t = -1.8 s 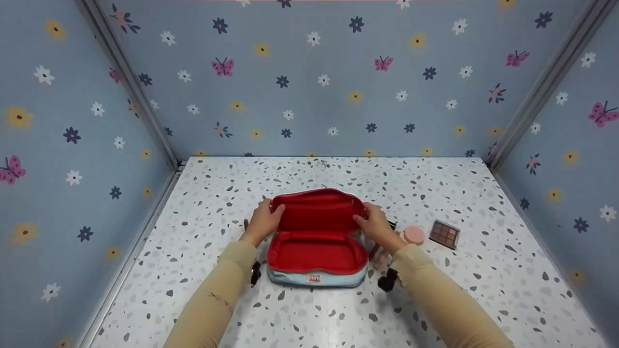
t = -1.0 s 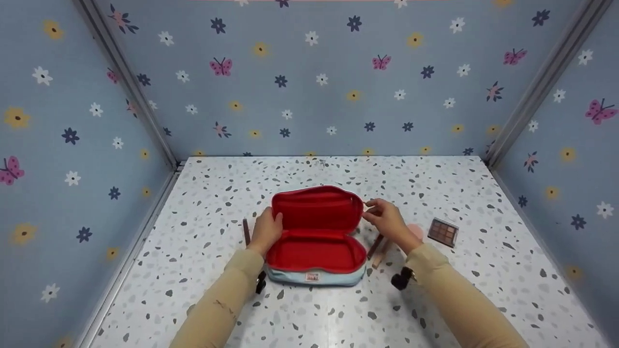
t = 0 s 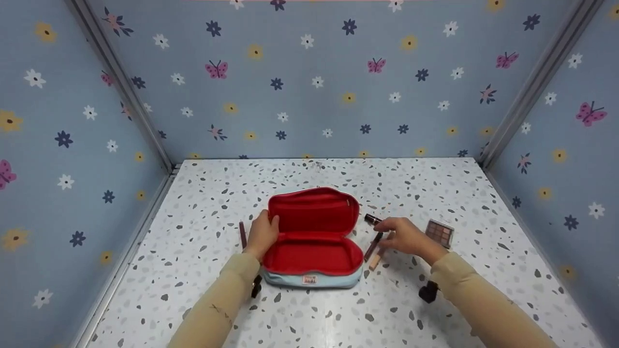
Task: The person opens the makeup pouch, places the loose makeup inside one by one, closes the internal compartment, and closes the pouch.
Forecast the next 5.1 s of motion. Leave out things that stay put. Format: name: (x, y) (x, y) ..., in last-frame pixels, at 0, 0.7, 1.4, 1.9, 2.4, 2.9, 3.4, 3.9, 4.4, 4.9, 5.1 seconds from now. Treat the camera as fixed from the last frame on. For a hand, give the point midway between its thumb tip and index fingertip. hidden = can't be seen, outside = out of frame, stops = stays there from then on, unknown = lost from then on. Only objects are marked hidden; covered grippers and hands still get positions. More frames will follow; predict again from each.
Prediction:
slim peach makeup stick: (379, 255) (379, 256) (377, 250) (372, 234) (370, 226) (362, 218) (349, 211) (341, 200) (332, 199) (322, 204) (319, 206)
right hand: (370, 232) (372, 246) (372, 243) (370, 233) (367, 224) (358, 217) (350, 209) (340, 198) (330, 193) (319, 198) (316, 201)

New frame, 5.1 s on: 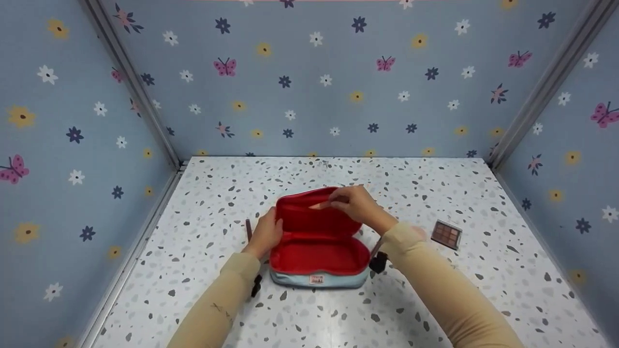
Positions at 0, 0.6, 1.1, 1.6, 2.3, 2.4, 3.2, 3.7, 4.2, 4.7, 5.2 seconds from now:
slim peach makeup stick: (326, 205) (320, 210) (319, 211) (317, 218) (317, 226) stops
right hand: (323, 199) (320, 202) (326, 199) (327, 202) (325, 209) (326, 208) (361, 201) (369, 214) (370, 231) (370, 239) (373, 244)

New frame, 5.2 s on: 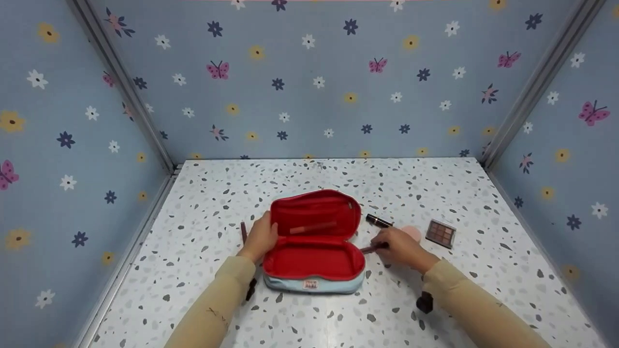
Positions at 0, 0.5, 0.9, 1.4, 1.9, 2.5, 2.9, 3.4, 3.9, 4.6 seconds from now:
mauve makeup pencil with black end: (374, 247) (375, 236) (375, 226) (370, 217) (362, 211) (354, 205) (341, 199) (330, 198) (324, 202) (315, 212)
right hand: (368, 244) (370, 235) (368, 224) (361, 216) (354, 210) (346, 203) (335, 196) (325, 194) (318, 196) (308, 206)

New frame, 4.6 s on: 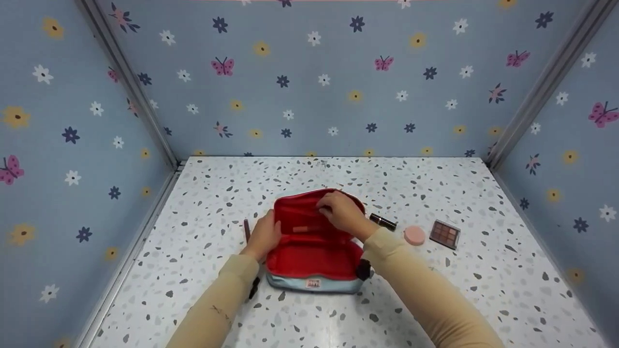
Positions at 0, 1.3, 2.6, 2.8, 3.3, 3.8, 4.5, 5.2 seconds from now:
right hand: (311, 204) (317, 207) (322, 209) (326, 205) (351, 200) (369, 202) (370, 209) (369, 219)

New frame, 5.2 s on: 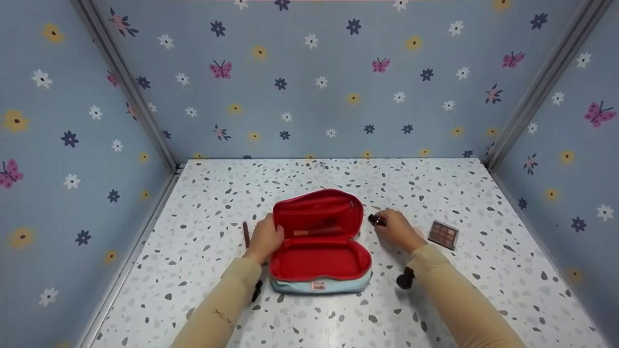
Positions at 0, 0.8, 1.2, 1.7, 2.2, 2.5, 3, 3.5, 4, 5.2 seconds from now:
black cosmetic tube with gold band: (378, 220) (377, 215) (375, 212) (363, 209) (352, 207) (345, 206) (336, 203) (330, 204) (327, 206) (323, 225)
right hand: (368, 221) (367, 212) (364, 208) (351, 205) (339, 202) (333, 203) (324, 199) (323, 198) (319, 200) (333, 205)

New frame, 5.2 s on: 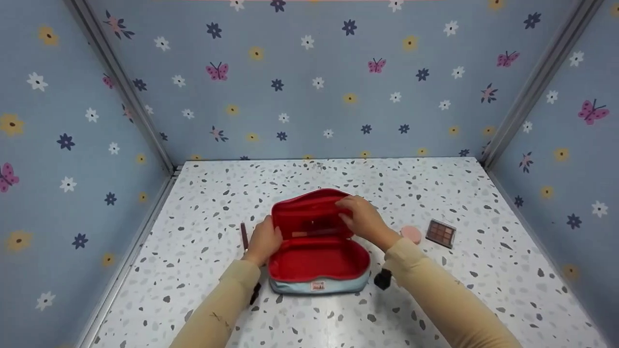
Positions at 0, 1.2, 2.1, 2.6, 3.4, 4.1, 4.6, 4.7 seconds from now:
left hand: (272, 220) (274, 219) (269, 211) (252, 204) (244, 221) (241, 235) stops
right hand: (331, 205) (350, 209) (351, 215) stops

